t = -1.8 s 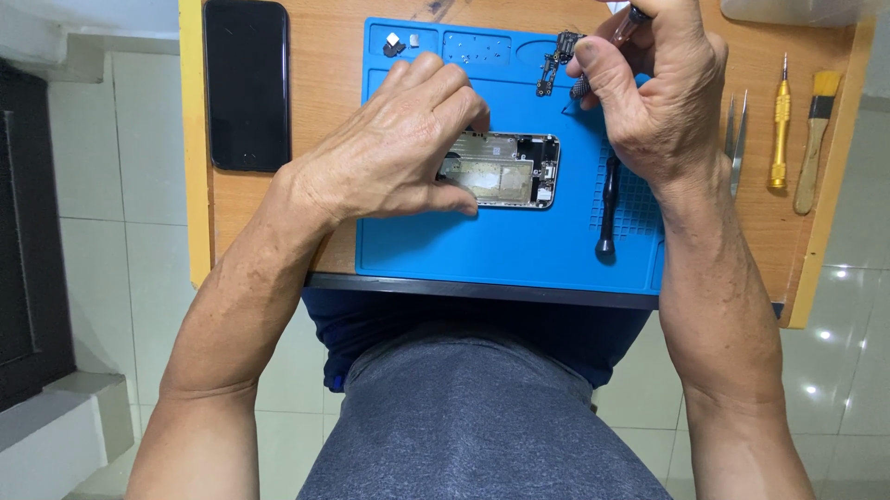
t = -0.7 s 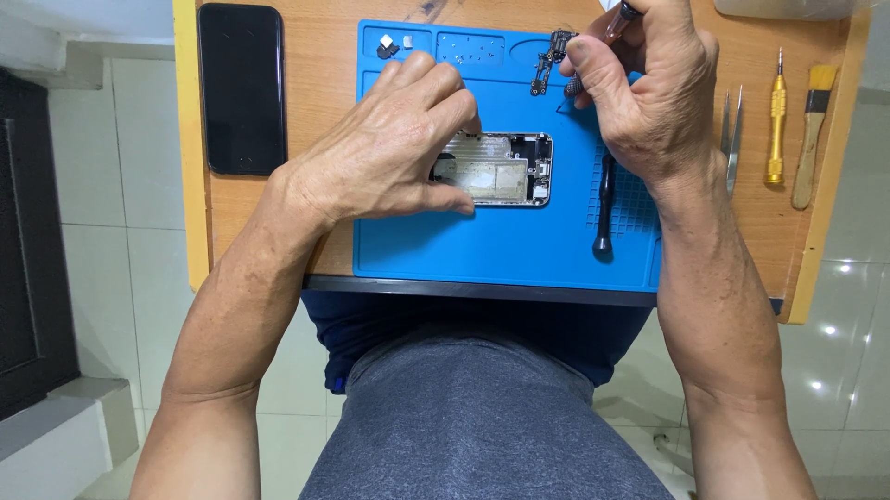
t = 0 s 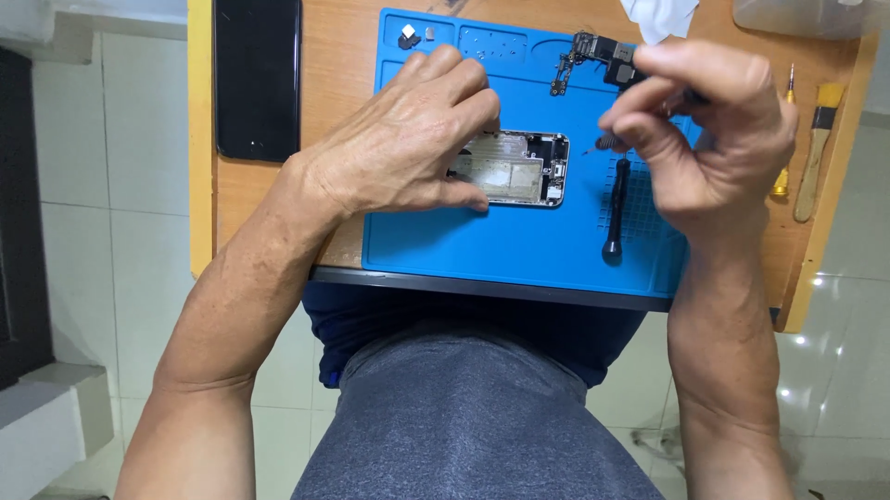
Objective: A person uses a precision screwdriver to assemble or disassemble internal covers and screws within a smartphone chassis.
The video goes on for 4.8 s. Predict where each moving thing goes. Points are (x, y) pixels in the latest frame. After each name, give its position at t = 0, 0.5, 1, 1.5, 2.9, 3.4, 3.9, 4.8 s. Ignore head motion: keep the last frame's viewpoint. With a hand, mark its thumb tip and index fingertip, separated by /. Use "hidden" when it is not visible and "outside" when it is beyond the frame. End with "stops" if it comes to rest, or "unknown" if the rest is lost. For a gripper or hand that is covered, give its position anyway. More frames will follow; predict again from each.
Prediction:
metallic precision screwdriver with black cap: (644, 121) (619, 130) (620, 130) (612, 133) (494, 166) (653, 121) (642, 122) (615, 139)
left hand: (489, 217)/(482, 132) (489, 208)/(478, 134) (486, 209)/(477, 133) (486, 210)/(479, 132) (487, 210)/(474, 133) (479, 215)/(481, 128) (467, 221)/(479, 129) (431, 204)/(434, 119)
right hand: (613, 119)/(650, 59) (577, 136)/(596, 94) (576, 136)/(594, 95) (566, 137)/(577, 104) (503, 160)/(520, 152) (617, 126)/(617, 122) (595, 124)/(618, 122) (573, 146)/(596, 139)

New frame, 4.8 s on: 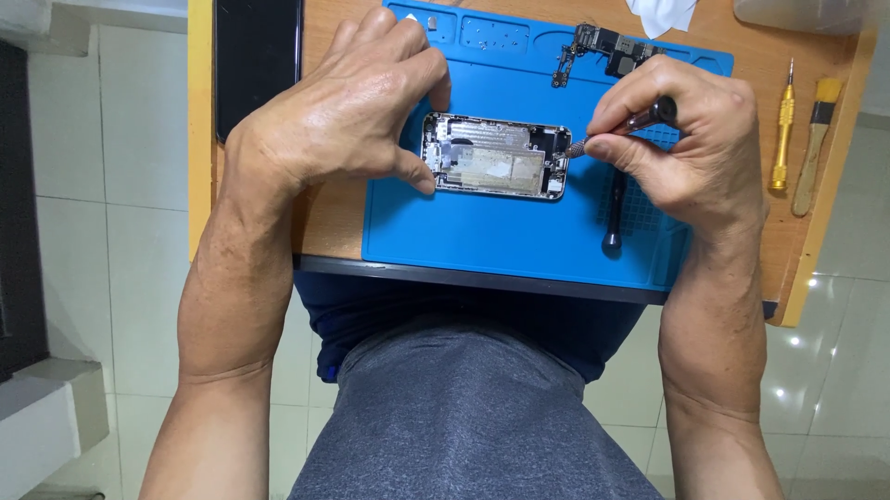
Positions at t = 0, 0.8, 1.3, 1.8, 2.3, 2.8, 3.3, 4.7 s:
open silver smartphone chassis: (495, 157) (497, 156) (496, 155) (496, 155) (509, 166) (526, 173) (494, 148) (467, 109)
metallic precision screwdriver with black cap: (619, 131) (649, 109) (656, 96) (645, 99) (643, 99) (666, 90) (674, 82) (685, 76)
left hand: (433, 196)/(438, 111) (433, 207)/(434, 104) (433, 197)/(429, 112) (434, 203)/(427, 112) (439, 184)/(420, 127) (466, 173)/(479, 111) (443, 191)/(425, 156) (414, 92)/(393, 105)
right hand: (577, 137)/(599, 131) (611, 108)/(637, 102) (620, 91)/(656, 76) (609, 92)/(639, 81) (600, 98)/(635, 87) (627, 77)/(665, 75) (637, 64)/(673, 65) (650, 51)/(678, 70)

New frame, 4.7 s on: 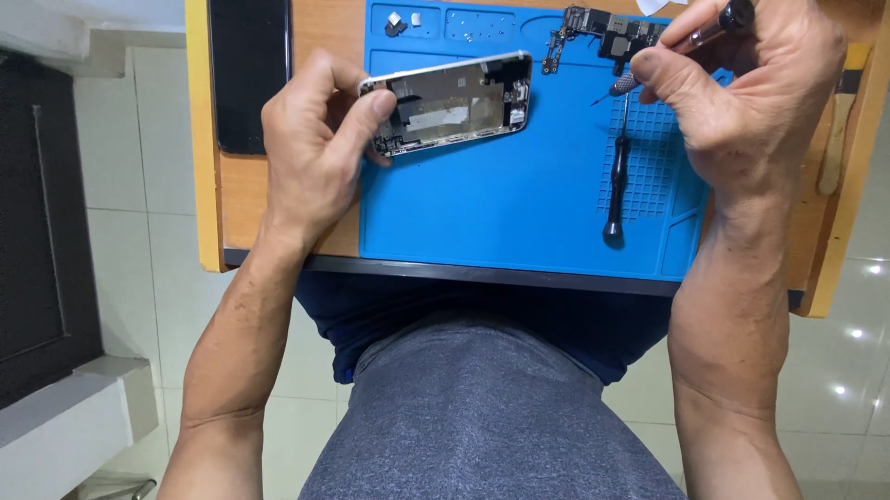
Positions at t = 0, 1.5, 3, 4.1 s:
open silver smartphone chassis: (445, 106) (480, 135) stops
metallic precision screwdriver with black cap: (672, 54) (677, 54) (719, 151) (726, 151)
left hand: (390, 92)/(372, 107) (442, 128)/(427, 78) (456, 175)/(426, 86) (454, 175)/(428, 91)
right hand: (633, 30)/(665, 48) (643, 33)/(684, 29) (704, 162)/(713, 140) (711, 163)/(729, 140)

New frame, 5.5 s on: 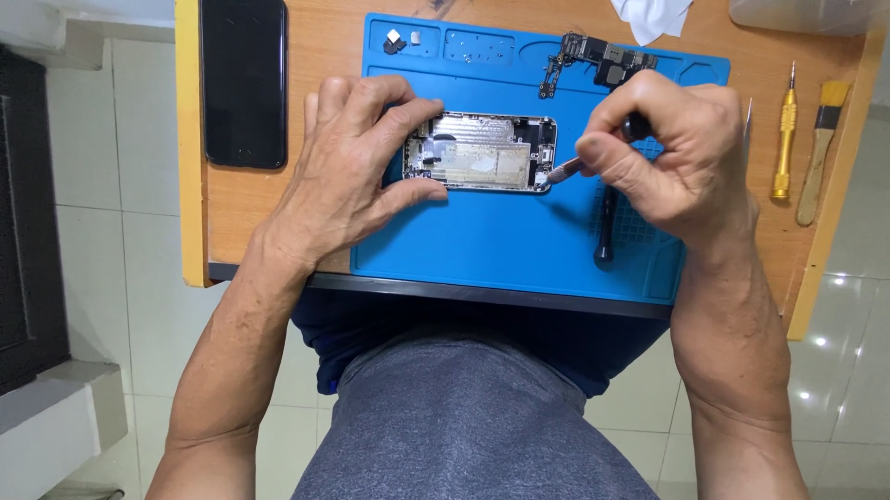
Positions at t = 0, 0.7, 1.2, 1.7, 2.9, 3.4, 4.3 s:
metallic precision screwdriver with black cap: (592, 156) (603, 125) (594, 130) (586, 134) (592, 133) (589, 139) (596, 140)
right hand: (582, 135)/(594, 143) (601, 99)/(613, 112) (592, 107)/(602, 118) (564, 122)/(584, 130) (575, 118)/(588, 128) (571, 140)/(578, 137) (594, 129)/(590, 106)

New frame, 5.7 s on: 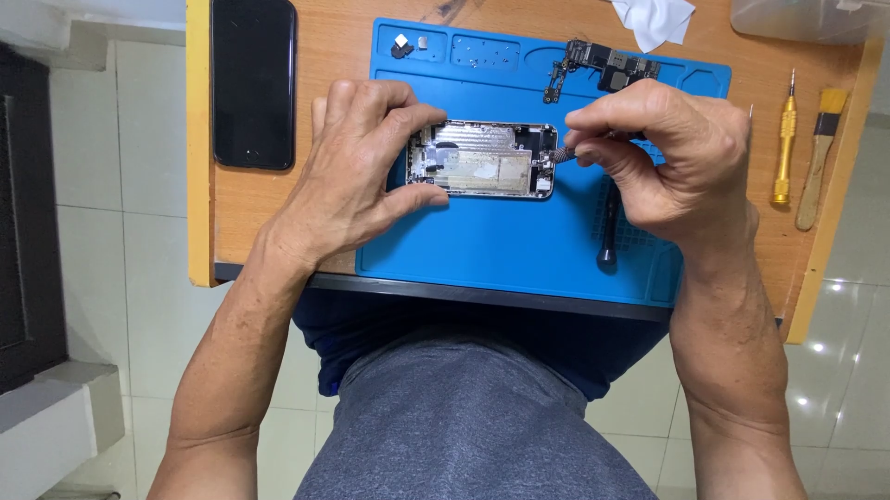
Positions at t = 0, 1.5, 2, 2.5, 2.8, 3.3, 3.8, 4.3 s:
right hand: (575, 137)/(576, 120) (579, 127)/(565, 110) (553, 135)/(560, 82) (562, 125)/(564, 81) (552, 138)/(558, 91) (557, 129)/(560, 88) (568, 127)/(571, 65) (559, 136)/(567, 68)

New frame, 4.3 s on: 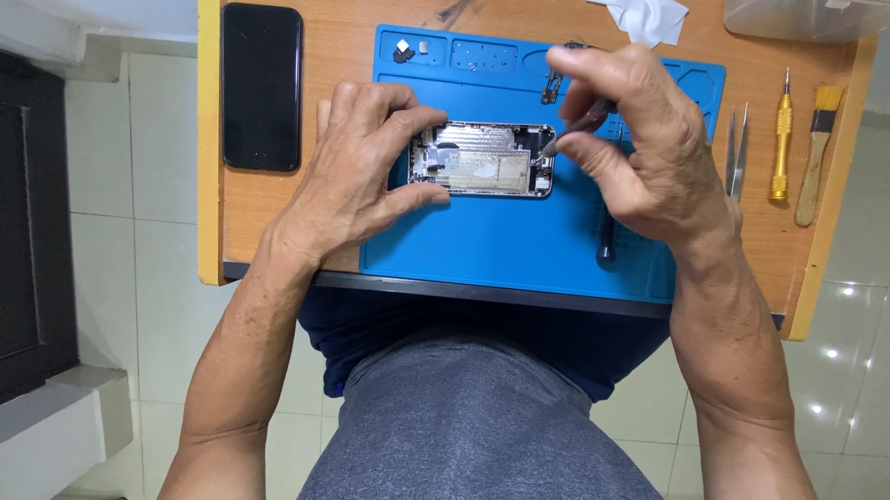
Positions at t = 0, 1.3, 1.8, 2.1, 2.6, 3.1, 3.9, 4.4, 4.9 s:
metallic precision screwdriver with black cap: (581, 126) (586, 131) (583, 152) (576, 171) (581, 131) stops
right hand: (556, 136)/(561, 69) (574, 122)/(580, 81) (559, 144)/(546, 123) (555, 158)/(528, 140) (549, 140)/(562, 74) (554, 132)/(570, 68) (565, 127)/(576, 66) (562, 129)/(568, 73) (558, 136)/(562, 70)

